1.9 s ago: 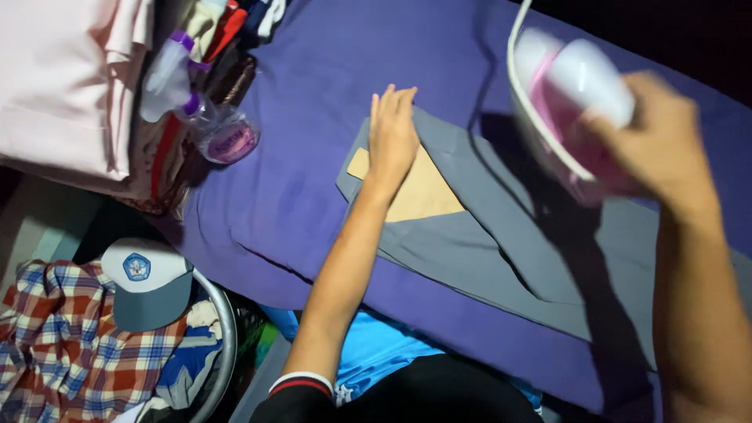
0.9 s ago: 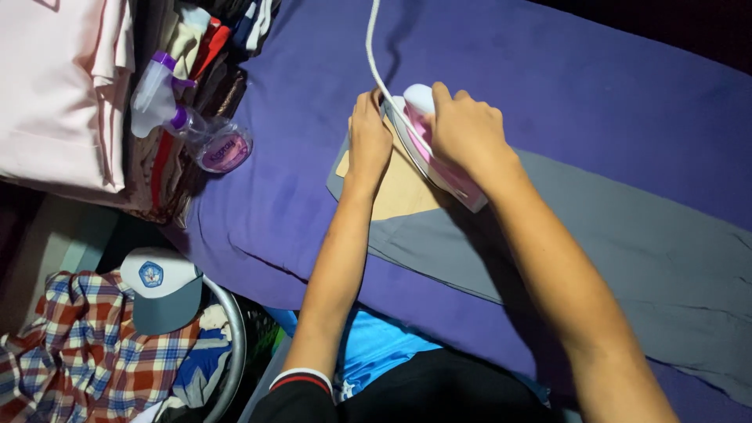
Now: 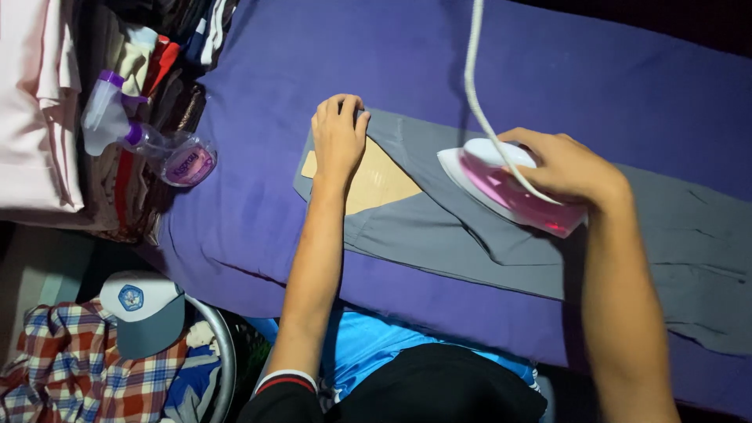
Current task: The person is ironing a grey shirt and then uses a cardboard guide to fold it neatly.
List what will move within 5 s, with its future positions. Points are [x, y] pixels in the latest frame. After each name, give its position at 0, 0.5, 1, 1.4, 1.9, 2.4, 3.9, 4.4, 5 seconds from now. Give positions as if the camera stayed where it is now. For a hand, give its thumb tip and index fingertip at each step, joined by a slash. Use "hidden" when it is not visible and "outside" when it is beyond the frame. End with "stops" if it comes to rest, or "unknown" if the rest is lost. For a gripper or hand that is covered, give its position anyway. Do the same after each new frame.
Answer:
pink and white iron: [512, 186] [460, 186] [563, 174] [566, 212] [584, 231] [586, 221] [573, 233] [468, 240] [402, 254]
left hand: [367, 113]/[360, 104] [363, 111]/[357, 106] [394, 124]/[387, 101] [463, 168]/[463, 133] [459, 169]/[460, 134] [463, 165]/[460, 132] [372, 204]/[362, 194] [352, 209]/[341, 212] [305, 192]/[306, 195]
right hand: [502, 168]/[502, 139] [446, 164]/[440, 142] [556, 165]/[552, 139] [558, 201]/[548, 175] [580, 222]/[575, 192] [585, 193]/[601, 164] [570, 233]/[551, 197] [463, 243]/[428, 217] [386, 268]/[370, 233]

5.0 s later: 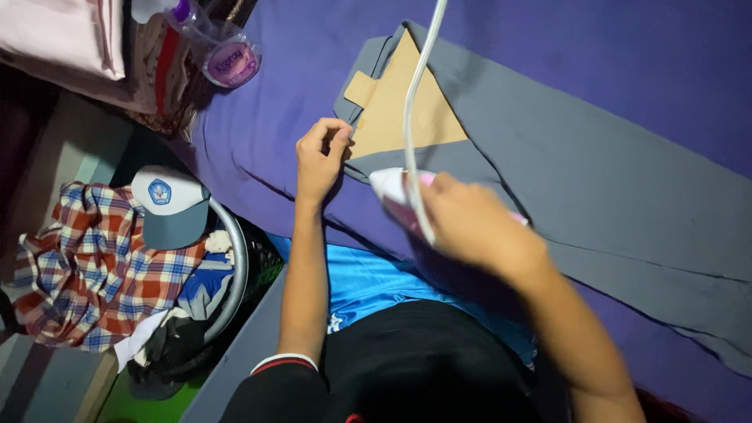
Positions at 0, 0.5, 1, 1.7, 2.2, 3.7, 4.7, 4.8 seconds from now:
pink and white iron: [437, 209] [591, 306] [598, 265] [607, 268] [621, 260] [658, 246] [545, 150] [529, 134]
left hand: [346, 129]/[346, 133] [357, 184]/[353, 163] [349, 175]/[348, 169] [510, 125]/[521, 92] [506, 121]/[516, 100] [566, 174]/[572, 128] [404, 43]/[408, 20] [403, 42]/[407, 21]
right hand: [418, 220]/[408, 181] [608, 296]/[596, 244] [598, 261]/[591, 213] [596, 271]/[598, 224] [626, 270]/[630, 222] [669, 224]/[682, 185] [536, 125]/[528, 91] [519, 108]/[512, 73]

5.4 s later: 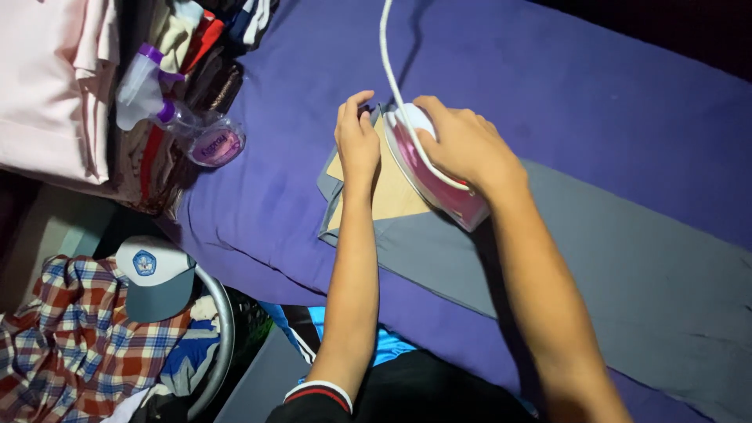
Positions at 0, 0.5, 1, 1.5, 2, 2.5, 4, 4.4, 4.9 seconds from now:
pink and white iron: [431, 165] [426, 157] [547, 203] [606, 247] [590, 243] [530, 204] [559, 194] [639, 251] [624, 294]
left hand: [363, 112]/[369, 93] [371, 115]/[373, 101] [392, 119]/[379, 97] [393, 122]/[384, 103] [380, 107]/[379, 103] [387, 104]/[381, 105] [384, 104]/[377, 105] [386, 103]/[380, 106] [380, 152]/[376, 143]
right hand: [420, 130]/[419, 100] [413, 108]/[431, 91] [539, 174]/[547, 140] [598, 233]/[599, 191] [572, 242]/[590, 202] [512, 190]/[519, 157] [544, 170]/[567, 141] [620, 237]/[642, 201] [605, 275]/[608, 249]

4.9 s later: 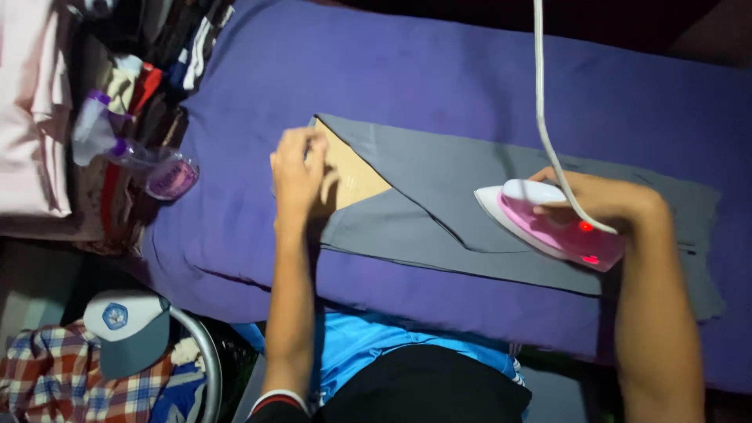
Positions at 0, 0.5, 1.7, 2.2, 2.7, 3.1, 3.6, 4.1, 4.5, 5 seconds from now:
pink and white iron: [549, 222] [466, 229] [534, 263] [561, 212] [562, 223] [572, 214] [556, 220] [549, 214] [453, 175] [366, 148]
left hand: [324, 148]/[320, 141] [318, 256]/[316, 225] [321, 229]/[324, 223] [480, 185]/[480, 152] [479, 190]/[474, 151] [430, 152]/[416, 117] [338, 125]/[326, 99] [319, 128]/[324, 113] [317, 127]/[311, 112] [294, 127]/[290, 110]
right hand: [529, 208]/[529, 191] [449, 216]/[444, 196] [533, 234]/[537, 232] [564, 170]/[584, 171] [566, 184]/[585, 180] [568, 176]/[575, 171] [550, 206]/[536, 178] [546, 205]/[534, 173] [436, 170]/[424, 144] [341, 125]/[346, 107]

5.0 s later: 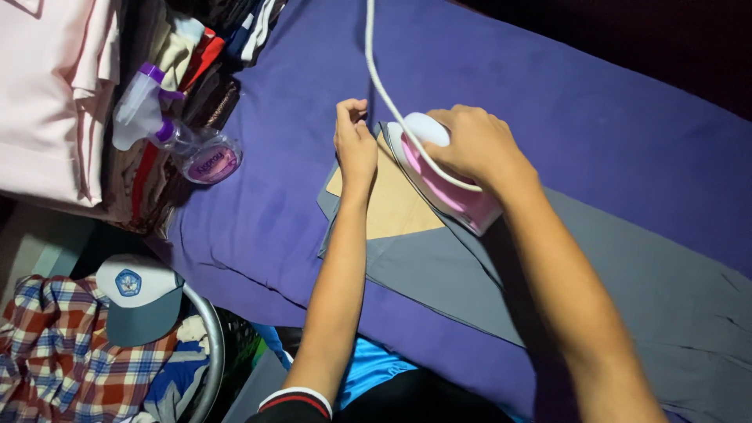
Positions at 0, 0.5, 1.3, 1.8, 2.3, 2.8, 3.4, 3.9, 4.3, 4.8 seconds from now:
pink and white iron: [442, 172] [471, 175] [617, 253] [651, 338] [586, 355] [559, 348] [556, 321] [520, 302] [454, 283] [510, 347]
left hand: [359, 125]/[360, 107] [385, 122]/[372, 120] [400, 129]/[376, 135] [389, 124]/[379, 129] [388, 126]/[376, 133] [384, 125]/[373, 131] [390, 121]/[378, 129] [391, 119]/[381, 125] [351, 177]/[342, 177] [355, 236]/[353, 234]
right hand: [421, 143]/[428, 120] [464, 131]/[483, 100] [606, 236]/[613, 191] [640, 337]/[626, 288] [576, 376]/[551, 326] [542, 370]/[525, 315] [547, 327]/[543, 282] [493, 309]/[486, 265] [412, 283]/[420, 251] [477, 355]/[470, 307]

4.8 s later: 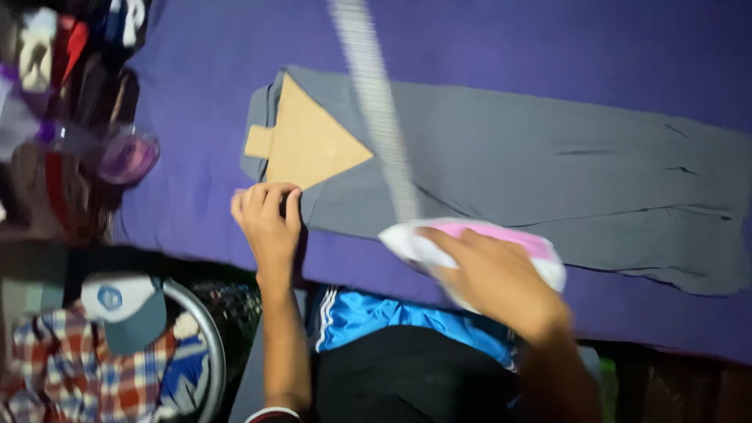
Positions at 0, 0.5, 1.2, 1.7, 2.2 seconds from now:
pink and white iron: [472, 256] [588, 235] [593, 171] [528, 161] [400, 127]
left hand: [301, 190]/[297, 189] [478, 173]/[475, 132] [433, 128]/[415, 91] [350, 77]/[333, 45] [283, 81]/[263, 62]
right hand: [441, 272]/[428, 228] [600, 212]/[614, 179] [588, 155]/[590, 116] [509, 153]/[514, 114] [371, 106]/[362, 78]

